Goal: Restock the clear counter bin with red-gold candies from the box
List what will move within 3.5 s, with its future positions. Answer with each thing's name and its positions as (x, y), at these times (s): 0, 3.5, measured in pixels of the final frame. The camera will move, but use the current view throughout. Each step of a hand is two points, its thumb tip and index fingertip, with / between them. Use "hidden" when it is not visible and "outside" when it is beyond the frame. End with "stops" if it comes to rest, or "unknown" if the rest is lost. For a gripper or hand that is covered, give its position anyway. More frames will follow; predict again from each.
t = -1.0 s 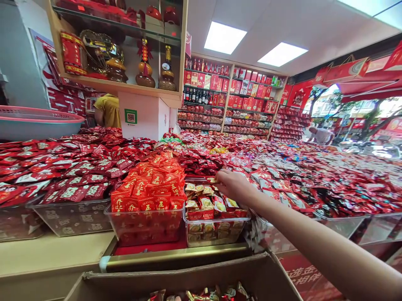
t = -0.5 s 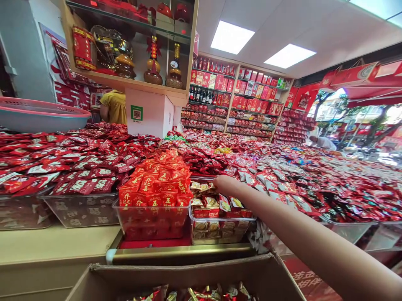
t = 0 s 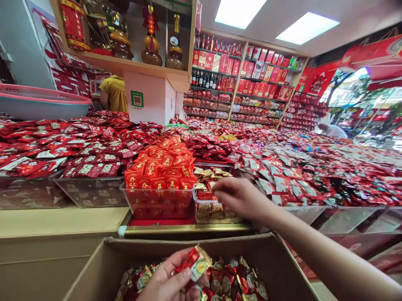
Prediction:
right hand: (216, 194)/(212, 194) (205, 300)/outside

